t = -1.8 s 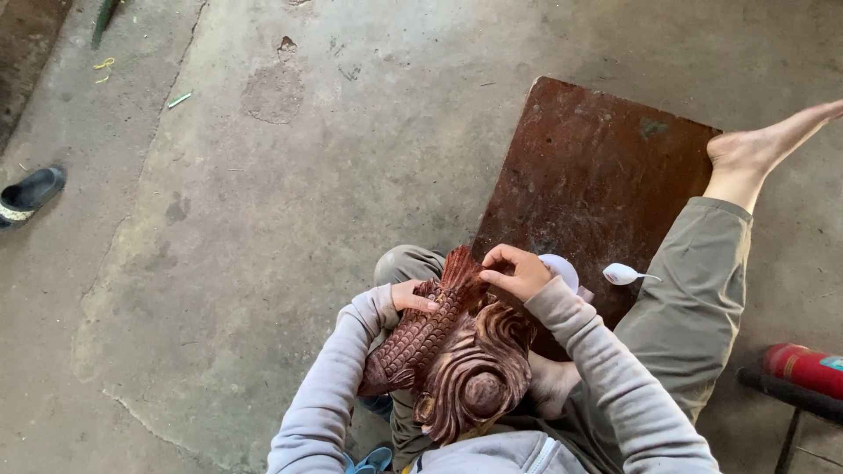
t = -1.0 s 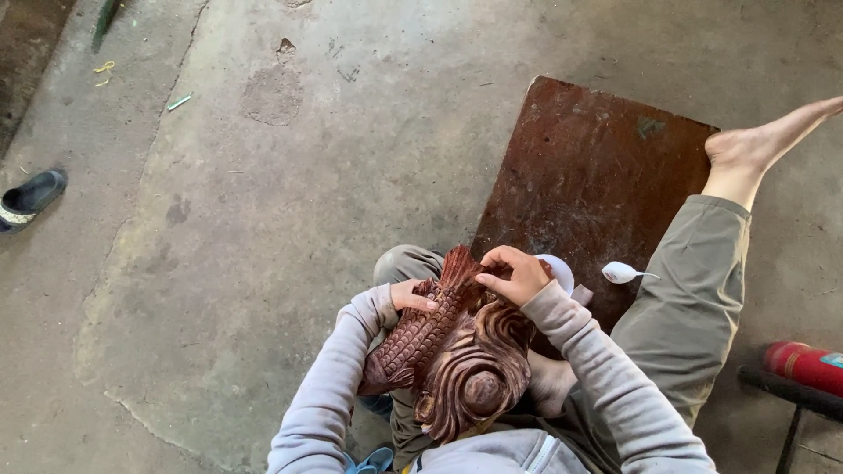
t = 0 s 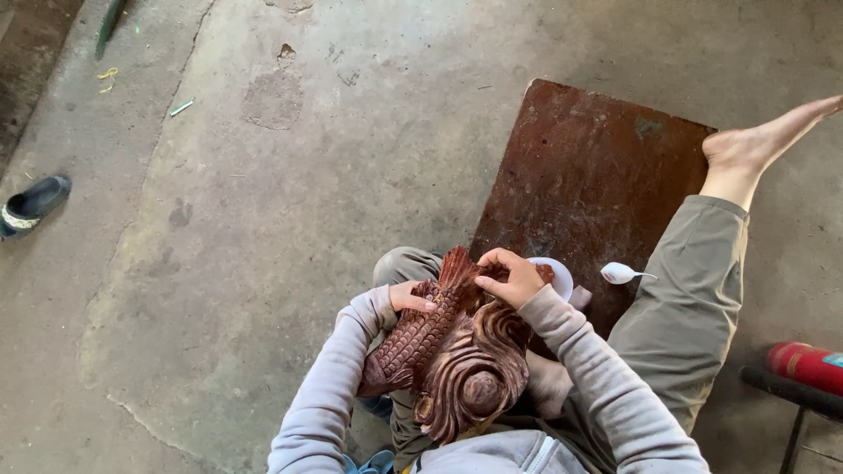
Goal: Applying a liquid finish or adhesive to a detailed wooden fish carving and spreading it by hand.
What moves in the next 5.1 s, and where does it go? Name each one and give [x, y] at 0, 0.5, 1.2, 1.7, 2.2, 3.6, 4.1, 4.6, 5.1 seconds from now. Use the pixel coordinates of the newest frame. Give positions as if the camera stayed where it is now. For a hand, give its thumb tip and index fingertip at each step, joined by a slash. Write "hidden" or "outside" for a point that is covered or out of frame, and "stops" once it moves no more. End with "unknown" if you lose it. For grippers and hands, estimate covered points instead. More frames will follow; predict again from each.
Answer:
small white glue bottle with thin nozzle: [618, 273] [618, 273] [618, 273] [637, 274] [563, 327] [533, 335] stops
right hand: [475, 283]/[478, 268] [483, 280]/[489, 263] [619, 290]/[669, 288] [626, 265]/[650, 268] [566, 336]/[574, 311] [535, 337]/[543, 316] stops

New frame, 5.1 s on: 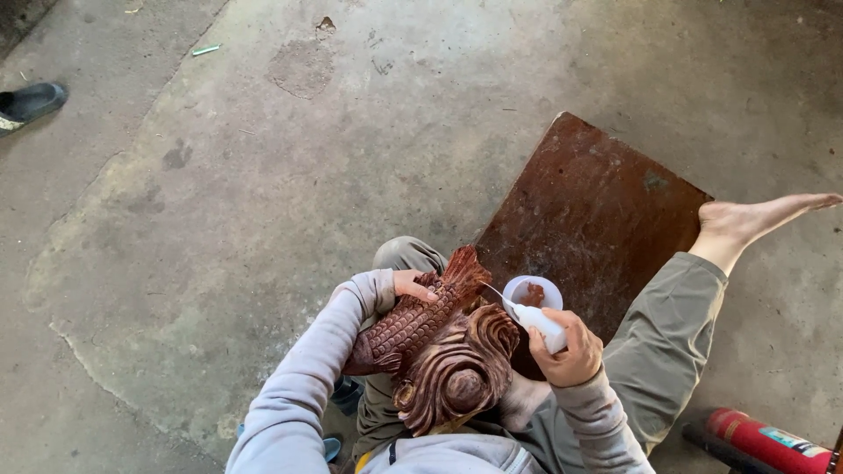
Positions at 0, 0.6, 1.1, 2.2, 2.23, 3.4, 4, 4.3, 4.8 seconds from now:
small white glue bottle with thin nozzle: [541, 328] [544, 329] [545, 328] [553, 326] [553, 326] [616, 299] [613, 288] [633, 290] [633, 290]
right hand: [535, 330]/[550, 312] [534, 331]/[550, 314] [534, 331]/[549, 314] [535, 331]/[550, 314] [535, 332]/[550, 314] [592, 311]/[619, 309] [583, 296]/[610, 297] [581, 310]/[608, 316] [547, 333]/[561, 334]

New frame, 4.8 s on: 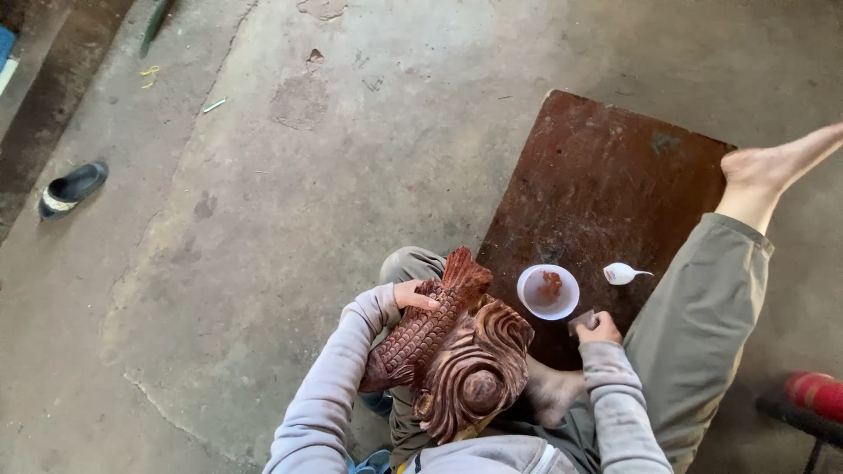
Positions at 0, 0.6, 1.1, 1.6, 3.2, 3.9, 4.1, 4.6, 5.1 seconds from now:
carved wooden fish sculpture: [450, 349] [450, 348] [447, 352] [463, 353] hidden [466, 358] [492, 394] [467, 388] [472, 379]
small folded piece of sandpaper: [582, 321] hidden hidden hidden hidden hidden hidden [495, 305] [486, 294]
left hand: [439, 308]/[442, 299] [445, 305]/[446, 298] [451, 306]/[450, 298] [472, 301]/[470, 292] unknown
right hand: [574, 321]/[591, 320] [482, 301]/[488, 295] [475, 281]/[487, 283] [479, 256]/[493, 264] [771, 28]/[625, 94] outside [564, 245]/[551, 243] [474, 307]/[487, 310] [472, 291]/[482, 296]

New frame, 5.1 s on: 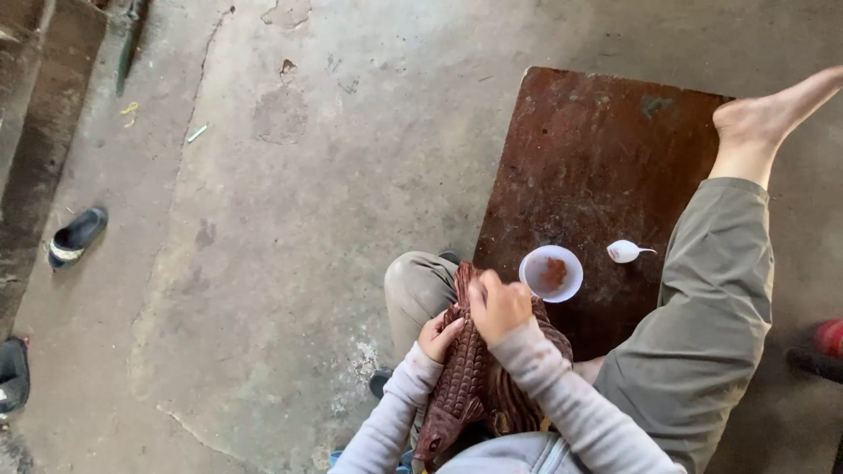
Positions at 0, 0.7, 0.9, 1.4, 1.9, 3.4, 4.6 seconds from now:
carved wooden fish sculpture: [482, 369] [479, 372] [481, 373] [478, 371] [478, 369] [450, 380] [437, 376]
small folded piece of sandpaper: [479, 290] [479, 292] [480, 267] hidden hidden [546, 346] [534, 384]
left hand: [465, 321]/[468, 319] [467, 322]/[467, 328] [469, 322]/[466, 331] [466, 320]/[465, 328] [465, 320]/[465, 324] [431, 385]/[435, 352] [479, 324]/[459, 316]
right hand: [470, 284]/[482, 287] [472, 282]/[483, 291] [471, 267]/[486, 274] [476, 277]/[488, 281] [475, 287]/[487, 290] [537, 343]/[538, 345] [524, 376]/[526, 371]

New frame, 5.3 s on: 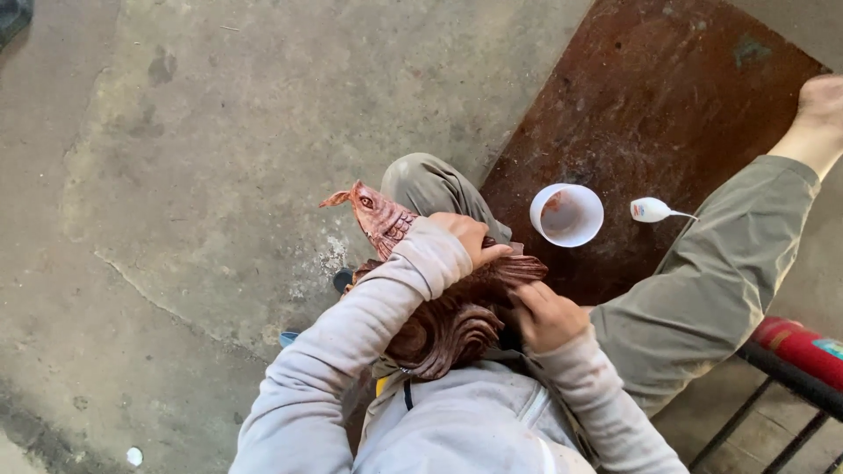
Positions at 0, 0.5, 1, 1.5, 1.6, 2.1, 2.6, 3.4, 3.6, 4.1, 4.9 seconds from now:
small folded piece of sandpaper: [514, 295] [518, 298] [496, 289] [504, 292] [516, 300] [511, 296] [572, 320] hidden hidden hidden [517, 297]
left hand: [511, 250]/[478, 235] [511, 249]/[478, 236] [509, 248]/[475, 235] [508, 250]/[473, 238] [508, 249]/[472, 239] [506, 248]/[471, 240] [507, 244]/[471, 237] [507, 238]/[470, 239] [502, 234]/[470, 240] stops
right hand: [513, 297]/[513, 296] [519, 301]/[519, 306] [508, 293]/[505, 299] [510, 297]/[508, 305] [520, 302]/[521, 311] [515, 298]/[516, 306] [557, 316]/[563, 311] [514, 287]/[509, 289] [496, 287]/[493, 282] [507, 290]/[502, 288] [514, 291]/[510, 289]

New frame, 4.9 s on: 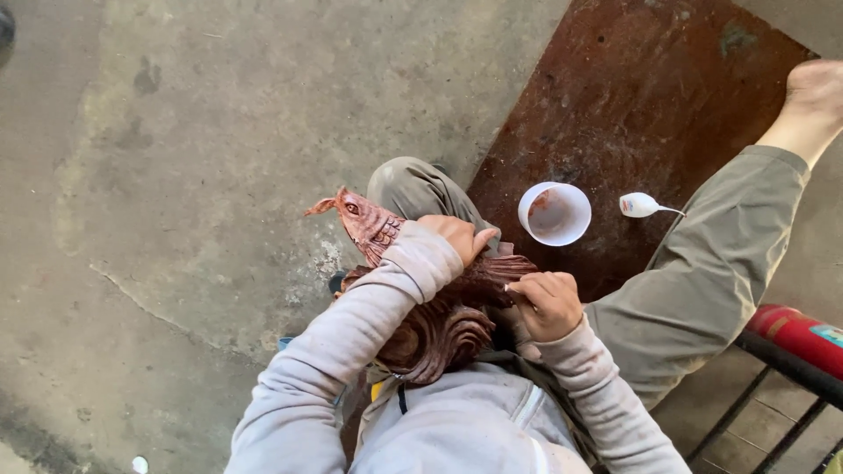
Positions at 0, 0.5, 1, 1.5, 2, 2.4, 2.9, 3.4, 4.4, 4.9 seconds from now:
carved wooden fish sculpture: [429, 303] [430, 302] [431, 299] [428, 283] [437, 282] [436, 274] [427, 296] stops
small folded piece of sandpaper: [512, 294] hidden hidden hidden hidden hidden hidden hidden [509, 292] [543, 295]
right hand: [509, 287]/[505, 286] [502, 282]/[499, 283] [499, 275]/[498, 277] [499, 278]/[498, 276] [502, 278]/[500, 271] [500, 288]/[495, 279] [499, 288]/[488, 278] [490, 282]/[490, 284] [506, 285]/[507, 286] [538, 288]/[533, 284]

